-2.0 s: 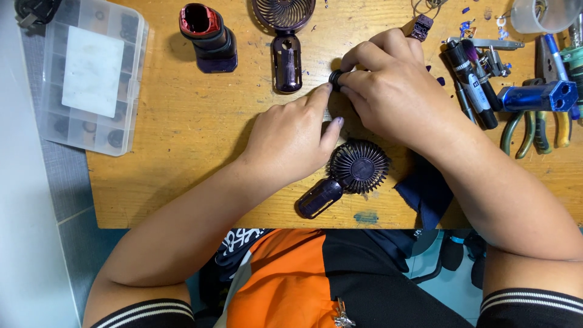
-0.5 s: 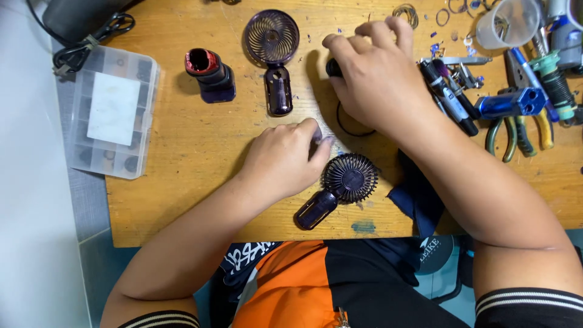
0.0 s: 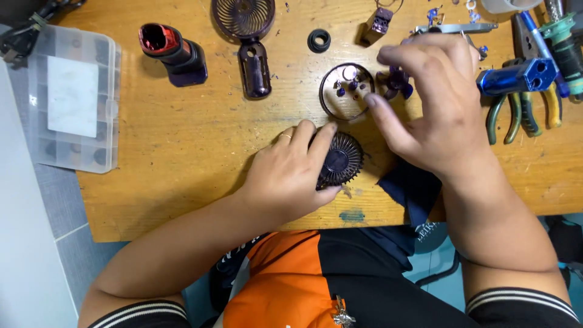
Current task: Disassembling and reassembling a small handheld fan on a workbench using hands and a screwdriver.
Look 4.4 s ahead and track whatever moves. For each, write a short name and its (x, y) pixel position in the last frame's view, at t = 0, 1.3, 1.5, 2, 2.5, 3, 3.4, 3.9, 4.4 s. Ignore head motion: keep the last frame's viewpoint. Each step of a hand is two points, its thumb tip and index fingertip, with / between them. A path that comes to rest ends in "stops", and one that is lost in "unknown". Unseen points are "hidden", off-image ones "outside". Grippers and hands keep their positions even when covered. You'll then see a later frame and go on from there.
purple fan housing with motor hub and open handle: (333, 164) (290, 120) (291, 117) (293, 121) (302, 128) (303, 126) (291, 113) (285, 109) (288, 109)
large thin purple ring: (347, 91) (347, 91) (347, 91) (347, 91) (347, 91) (347, 91) (347, 91) (347, 91) (345, 71)
bunch of metal screwdriver bits: (466, 46) (466, 46) (466, 46) (466, 46) (475, 35) (488, 20) (363, 136) (358, 132) (358, 132)
left hand: (339, 192)/(331, 125) (292, 113)/(316, 105) (296, 108)/(319, 78) (302, 113)/(325, 83) (310, 127)/(331, 98) (311, 126)/(331, 103) (298, 109)/(319, 95) (288, 101)/(310, 75) (293, 100)/(316, 87)
right hand: (370, 90)/(388, 54) (437, 88)/(452, 95) (437, 85)/(448, 86) (562, 18)/(555, 19) (480, 59)/(477, 33) (486, 43)/(500, 14) (374, 143)/(375, 128) (359, 124)/(362, 107) (357, 100)/(369, 96)

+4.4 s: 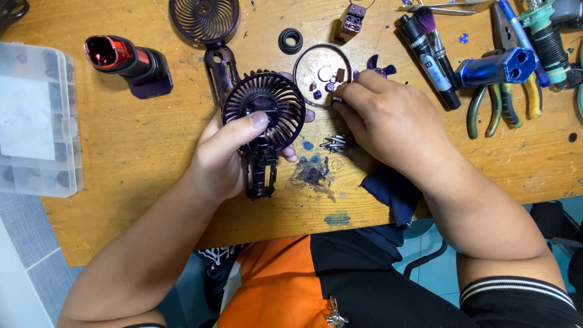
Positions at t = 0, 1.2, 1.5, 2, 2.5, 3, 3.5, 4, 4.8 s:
purple fan housing with motor hub and open handle: (263, 123) (262, 121) (261, 121) (274, 123) (276, 117) (278, 118) (279, 116) (279, 117) (275, 119)
large thin purple ring: (322, 76) (329, 41) stops
purple fan propeller: (375, 69) (381, 63) (383, 61) (373, 47) stops
cluster of small purple fan parts: (326, 82) (328, 58) stops
small purple rectangular block: (351, 22) (362, 13) (363, 5) stops
left hand: (266, 117)/(292, 97) (264, 116)/(289, 99) (264, 117)/(288, 91) (271, 117)/(299, 97) (267, 102)/(297, 106) (270, 108)/(302, 105) (271, 105)/(300, 106) (272, 102)/(299, 111) (261, 89)/(294, 105)
right hand: (337, 106)/(350, 100) (345, 68)/(354, 62) (395, 47)/(391, 36) (377, 65)/(388, 41) (371, 88)/(373, 98) (360, 131)/(343, 119) (345, 147)/(331, 132) (351, 151)/(321, 126) (350, 136)/(349, 124)

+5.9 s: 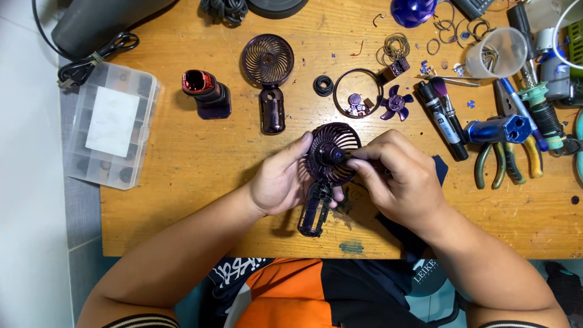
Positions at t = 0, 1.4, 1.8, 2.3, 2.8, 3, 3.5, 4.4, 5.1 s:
purple fan housing with motor hub and open handle: (330, 166) (324, 174) (327, 176) (325, 178) (319, 177) (318, 178) (311, 164) (323, 180) (320, 173)
black precision screwdriver: hidden hidden hidden hidden hidden hidden (387, 150) (362, 161) hidden
left hand: (305, 144)/(344, 162) (315, 135)/(345, 169) (325, 148)/(346, 153) (325, 149)/(338, 147) (320, 139)/(328, 163) (327, 136)/(339, 163) (297, 154)/(337, 161) (332, 218)/(346, 154) (329, 197)/(344, 151)
right hand: (354, 158)/(354, 153) (347, 172)/(347, 170) (346, 171)/(349, 169) (343, 171)/(343, 171) (338, 176)/(340, 177) (336, 175)/(338, 175) (377, 146)/(378, 151) (364, 167)/(346, 145) (353, 187)/(359, 144)

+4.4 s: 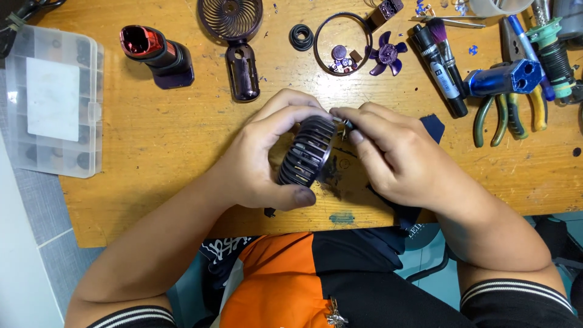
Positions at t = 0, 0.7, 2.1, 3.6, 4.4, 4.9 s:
purple fan housing with motor hub and open handle: (304, 155) (300, 146) (287, 119) (307, 136) (306, 133) (306, 128)
black precision screwdriver: (350, 128) hidden (361, 131) (360, 136) (358, 130) (358, 127)
left hand: (315, 199)/(330, 121) (310, 176)/(329, 117) (276, 161)/(287, 63) (300, 176)/(315, 89) (319, 168)/(308, 69) (320, 144)/(314, 78)
right hand: (352, 135)/(332, 110) (342, 156)/(347, 108) (362, 140)/(362, 123) (364, 140)/(357, 156) (358, 144)/(353, 125) (367, 134)/(367, 136)

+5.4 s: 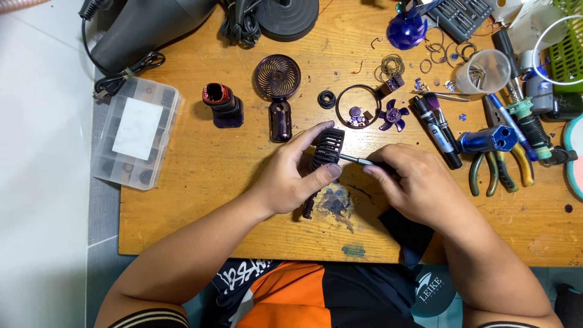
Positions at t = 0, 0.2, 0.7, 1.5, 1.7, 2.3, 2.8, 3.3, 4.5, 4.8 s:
right hand: (369, 169)/(370, 163) (368, 169)/(370, 161) (365, 168)/(366, 160) (372, 171)/(369, 172) (370, 169)/(366, 161) (367, 165)/(361, 155) (367, 165)/(360, 156) (370, 170)/(372, 178) (366, 171)/(364, 160) (371, 170)/(367, 160)

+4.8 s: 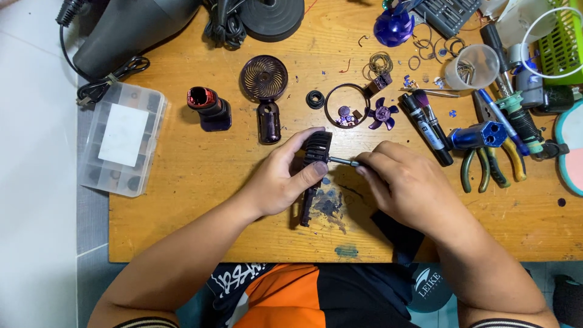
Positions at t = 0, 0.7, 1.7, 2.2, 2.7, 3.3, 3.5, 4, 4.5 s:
purple fan housing with motor hub and open handle: (315, 160) (315, 160) (314, 165) (314, 164) (312, 166) (308, 163) (307, 160) (308, 173) (311, 176)
black precision screwdriver: (359, 165) (360, 164) (360, 165) (360, 167) (358, 167) (356, 164) (359, 160) (419, 148) (401, 152)
left hand: (324, 164)/(325, 127) (322, 161)/(324, 127) (319, 153)/(326, 135) (317, 151)/(327, 136) (310, 141)/(327, 144) (299, 126)/(322, 150) (298, 126)/(320, 150) (302, 146)/(321, 150) (306, 152)/(324, 156)
right hand: (362, 170)/(358, 160) (364, 175)/(362, 160) (365, 173)/(371, 163) (362, 178)/(363, 160) (356, 175)/(362, 164) (359, 167)/(357, 152) (362, 163)/(365, 152) (408, 149)/(407, 141) (396, 157)/(397, 153)

